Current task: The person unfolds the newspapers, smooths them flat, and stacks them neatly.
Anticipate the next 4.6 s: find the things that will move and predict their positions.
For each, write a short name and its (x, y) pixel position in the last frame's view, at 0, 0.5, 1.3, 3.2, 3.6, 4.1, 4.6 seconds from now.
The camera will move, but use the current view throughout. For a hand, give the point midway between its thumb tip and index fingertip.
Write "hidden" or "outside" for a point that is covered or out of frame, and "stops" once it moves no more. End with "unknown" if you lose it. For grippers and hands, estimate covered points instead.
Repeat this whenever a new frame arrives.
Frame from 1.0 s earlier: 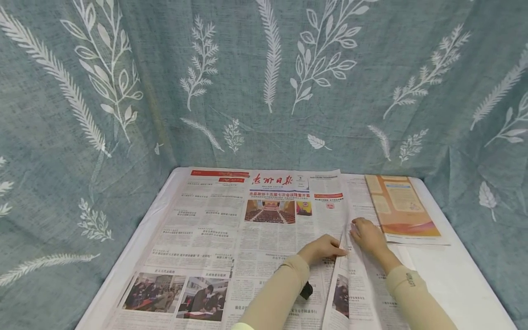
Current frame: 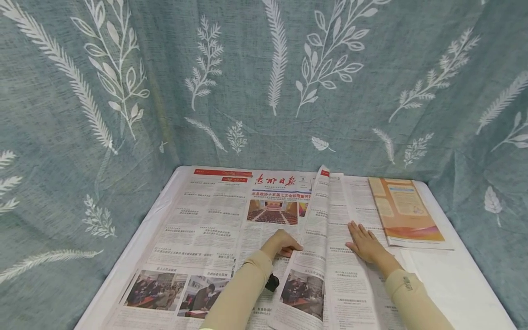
white newspaper with red masthead: (289, 246) (291, 247) (301, 245) (284, 250) stops
left hand: (289, 245) (255, 241) (275, 237) (218, 235) (246, 239) (235, 238) unknown
right hand: (334, 232) (340, 233) (308, 232) (331, 236) (324, 237) (328, 237) (330, 234)

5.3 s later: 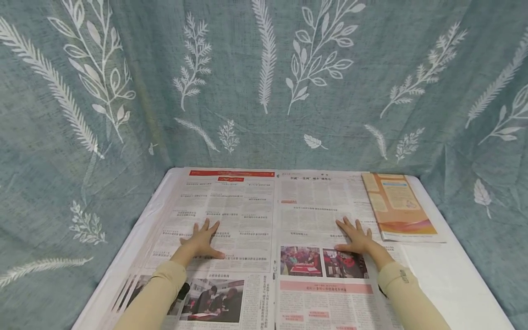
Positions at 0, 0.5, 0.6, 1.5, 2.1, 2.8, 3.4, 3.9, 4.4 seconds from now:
newspaper with orange back page: (398, 206) (398, 206) (398, 206) (400, 209) (381, 206) (341, 206) (325, 210) stops
right hand: (322, 232) (318, 233) (319, 233) (369, 230) (355, 223) (314, 225) (294, 231) (308, 228) (331, 222)

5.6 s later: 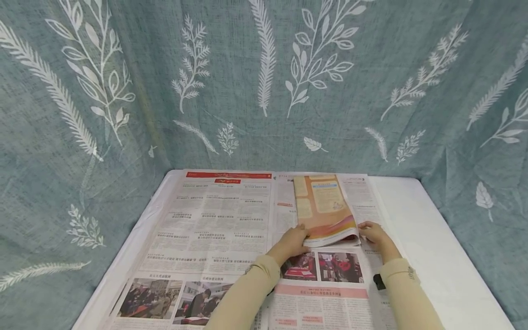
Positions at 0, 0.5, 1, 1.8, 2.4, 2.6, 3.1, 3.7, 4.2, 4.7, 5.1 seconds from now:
newspaper with orange back page: (324, 209) (323, 209) (323, 210) (321, 211) (320, 209) (320, 208) (307, 207) (295, 209) (292, 211) stops
left hand: (299, 240) (308, 241) (302, 232) (306, 229) (293, 225) (291, 220) (281, 222) (263, 215) (235, 211) (234, 226) (265, 233)

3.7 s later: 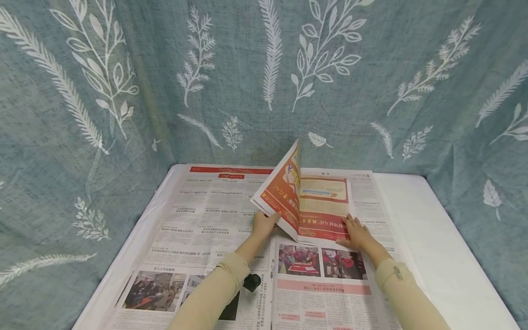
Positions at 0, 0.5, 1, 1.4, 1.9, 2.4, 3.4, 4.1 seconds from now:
left hand: (268, 210) (239, 206) (238, 221) (269, 228) (261, 232) (255, 238) (238, 241) (234, 242)

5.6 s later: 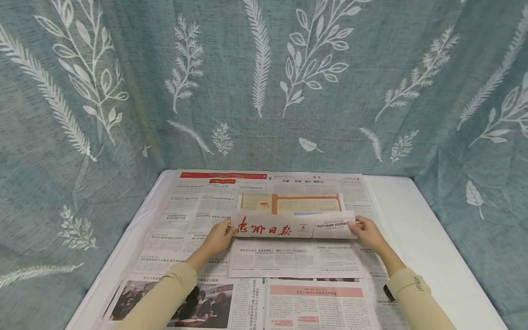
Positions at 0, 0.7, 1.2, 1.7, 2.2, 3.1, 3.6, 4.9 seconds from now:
newspaper with orange back page: (293, 232) (295, 239) (297, 241) (294, 241) (296, 244) (293, 245) stops
left hand: (230, 223) (235, 230) (234, 226) (235, 224) (235, 226) (228, 203) (240, 210) unknown
right hand: (335, 220) (334, 219) (329, 224) (331, 223) (336, 223) (336, 214) (332, 206) (309, 232)

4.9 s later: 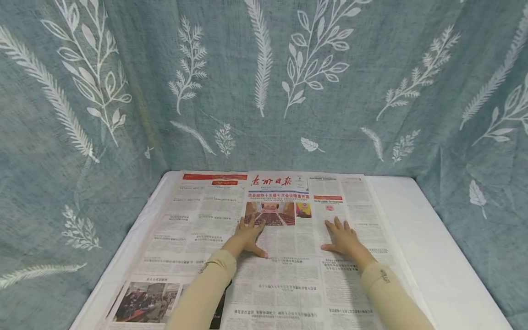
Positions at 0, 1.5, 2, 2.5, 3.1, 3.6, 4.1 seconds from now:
right hand: (311, 232) (347, 227) (348, 233) (345, 235) unknown

